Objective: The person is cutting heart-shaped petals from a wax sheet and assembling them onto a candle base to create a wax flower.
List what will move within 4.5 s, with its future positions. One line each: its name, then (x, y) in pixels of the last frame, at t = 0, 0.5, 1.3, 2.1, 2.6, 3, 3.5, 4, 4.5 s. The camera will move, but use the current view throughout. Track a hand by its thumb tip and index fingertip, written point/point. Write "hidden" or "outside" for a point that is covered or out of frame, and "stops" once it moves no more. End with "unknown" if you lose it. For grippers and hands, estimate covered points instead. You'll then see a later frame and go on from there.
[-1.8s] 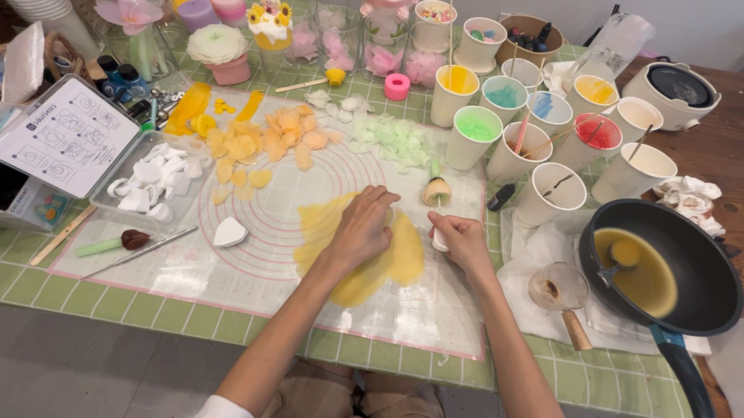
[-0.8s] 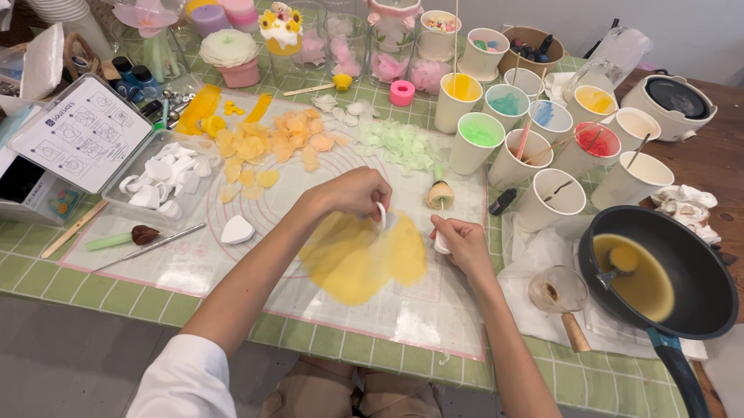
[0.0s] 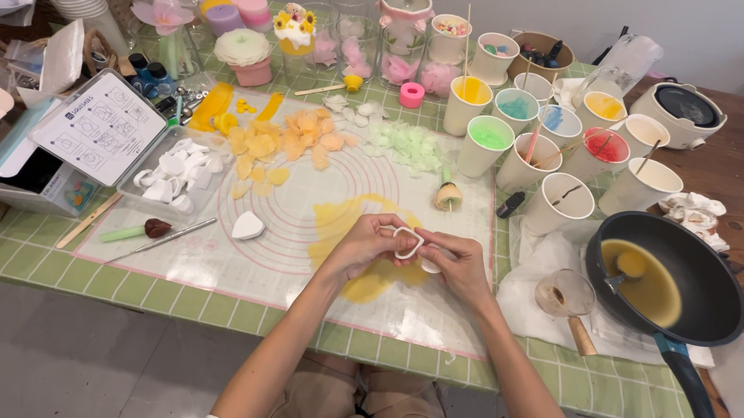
white heart-shaped outline cutter: (407, 243) (401, 251) (377, 264) (269, 266) (264, 272) stops
white silicone petal mold base half: (431, 264) (430, 272) (414, 276) (390, 269) (397, 268) (390, 264) (396, 269) (397, 263) (410, 255)
yellow heart-shaped wax petal: (407, 243) (401, 251) (387, 255) (370, 245) (374, 245) (386, 266) (396, 269) (395, 265) (410, 255)
left hand: (411, 239)/(411, 235) (408, 249)/(405, 247) (375, 254)/(383, 238) (266, 259)/(277, 237) (362, 239)/(360, 241) (391, 255)/(384, 251) (402, 254)/(390, 251) (393, 252)/(387, 243) (246, 247)/(258, 221)
right hand: (423, 249)/(418, 229) (417, 260)/(413, 242) (404, 255)/(396, 258) (386, 245)/(378, 250) (404, 247)/(388, 243) (411, 250)/(386, 238) (415, 252)/(390, 243) (411, 255)/(393, 239) (434, 249)/(411, 233)

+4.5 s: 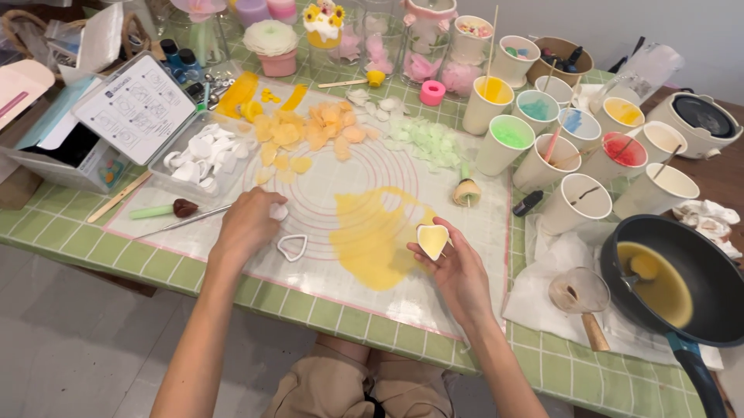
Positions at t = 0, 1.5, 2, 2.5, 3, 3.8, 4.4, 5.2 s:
white silicone petal mold base half: (432, 240) (449, 246) (454, 242) (457, 241) (477, 244) (464, 237) (464, 233) (461, 239)
white silicone petal mold top half: (279, 211) (450, 235) (457, 234) (461, 233) (478, 232) (465, 229) (463, 225) (451, 236)
left hand: (270, 225)/(283, 201) (450, 252)/(452, 218) (452, 234)/(451, 230) (456, 233)/(454, 232) (477, 259)/(475, 216) (458, 240)/(463, 225) (467, 237)/(463, 224) (437, 227)/(458, 231)
right hand: (457, 235)/(434, 219) (455, 253)/(449, 231) (457, 243)/(457, 230) (462, 240)/(461, 227) (482, 253)/(481, 226) (483, 242)/(470, 225) (478, 236)/(468, 220) (457, 251)/(463, 212)

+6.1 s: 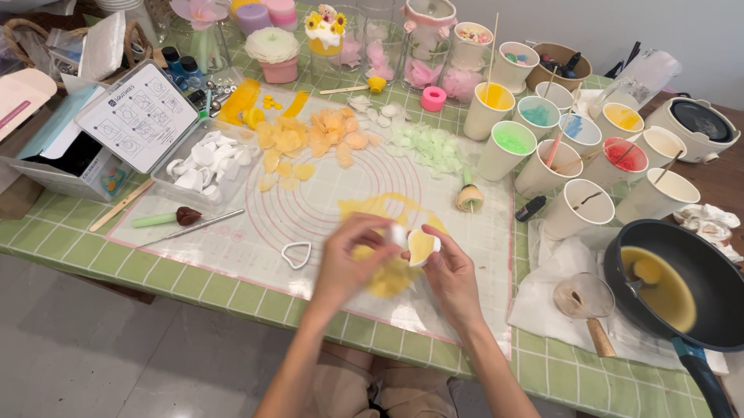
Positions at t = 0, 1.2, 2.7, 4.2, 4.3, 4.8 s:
white heart-shaped outline cutter: (296, 254) (296, 254) hidden (380, 215) (367, 208) (366, 210)
white silicone petal mold base half: (423, 246) (437, 268) hidden (495, 248) (486, 244) (415, 218)
white silicone petal mold top half: (398, 236) (296, 215) stops
yellow heart-shaped wax petal: (421, 246) (411, 240) hidden (269, 191) stops
left hand: (397, 250)/(392, 225) (412, 233)/(413, 221) (345, 195)/(344, 177) (375, 229)/(391, 196) (359, 221)/(379, 184) (356, 220)/(382, 185)
right hand: (428, 249)/(421, 227) (455, 253)/(435, 257) (457, 256)/(455, 249) (473, 239)/(467, 232) (467, 236)/(463, 228) (390, 226)/(396, 206)

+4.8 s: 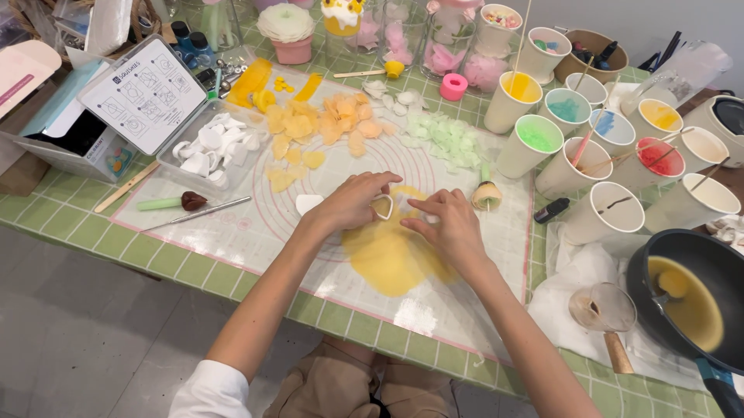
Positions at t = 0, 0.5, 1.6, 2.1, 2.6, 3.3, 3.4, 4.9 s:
white silicone petal mold base half: (431, 217) hidden hidden hidden hidden (487, 231) (487, 233) (489, 240)
left hand: (370, 215)/(398, 180) (372, 219)/(398, 181) (358, 214)/(375, 201) (367, 210)/(368, 210) (367, 216)/(376, 205) (393, 225)/(388, 201) (393, 224)/(391, 199) (383, 220)/(398, 200)
right hand: (405, 224)/(412, 203) (387, 224)/(394, 195) (384, 223)/(391, 205) (384, 223)/(393, 208) (387, 225)/(393, 213) (461, 226)/(469, 210) (463, 228)/(470, 213) (468, 228)/(476, 220)

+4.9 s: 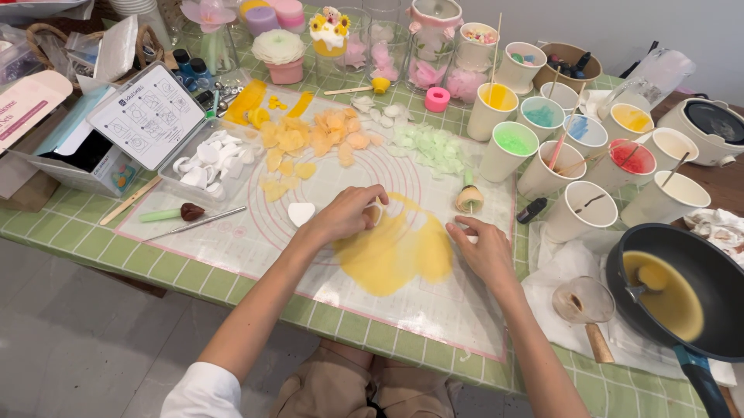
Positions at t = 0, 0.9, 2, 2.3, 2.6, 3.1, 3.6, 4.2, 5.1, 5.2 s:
white heart-shaped outline cutter: (373, 214) (403, 231) (388, 252) (367, 255) (323, 245) (298, 262) stops
white silicone petal mold base half: (471, 238) (453, 253) (433, 256) (411, 260) (405, 258) (405, 261) (402, 261) (404, 261) (397, 260) (398, 261)
yellow heart-shaped wax petal: (372, 215) (404, 230) (392, 251) (388, 248) (384, 236) (383, 236) (382, 237) (383, 242) (396, 260) (396, 261)
left hand: (369, 223)/(382, 203) (414, 231)/(415, 222) (389, 245)/(404, 233) (362, 248)/(381, 218) (332, 237)/(343, 211) (306, 226)/(314, 214) (372, 222)/(382, 225) (380, 226)/(381, 224) (397, 252)/(393, 247) (400, 253)/(393, 251)
right hand: (449, 228)/(458, 220) (419, 243)/(419, 221) (408, 251)/(402, 242) (400, 248)/(392, 250) (398, 236)/(391, 242) (402, 237)/(390, 240) (399, 242)/(388, 242) (401, 243)/(391, 243) (422, 235)/(386, 241) (422, 235)/(386, 238)

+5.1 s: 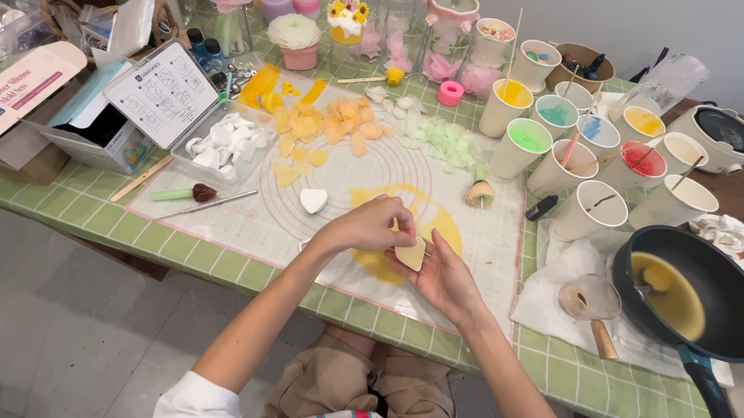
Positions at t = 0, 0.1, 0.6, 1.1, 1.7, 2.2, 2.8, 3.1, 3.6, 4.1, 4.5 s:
white silicone petal mold base half: (410, 253) (411, 254) (414, 257) (425, 247) (438, 238) (457, 248) (462, 247) (467, 251) (462, 250) stops
white silicone petal mold top half: (313, 200) (313, 200) (313, 200) (352, 207) (412, 219) (463, 240) (466, 238) (471, 242) (466, 241) stops
yellow heart-shaped wax petal: (409, 253) (409, 254) (414, 257) (427, 247) (438, 238) hidden hidden hidden hidden hidden hidden
left hand: (411, 244)/(407, 240) (414, 246)/(407, 244) (410, 242)/(406, 242) (361, 204)/(355, 197) (413, 244)/(413, 205) (458, 263)/(466, 231) (466, 252)/(467, 222) (469, 249)/(468, 237) (462, 240)/(462, 236) stops
right hand: (436, 229)/(400, 233) (436, 230)/(400, 231) (434, 236)/(409, 233) (445, 234)/(419, 231) (463, 234)/(438, 225) (483, 238)/(456, 226) (468, 251)/(461, 232) (472, 254)/(468, 240) (466, 248)/(463, 236) stops

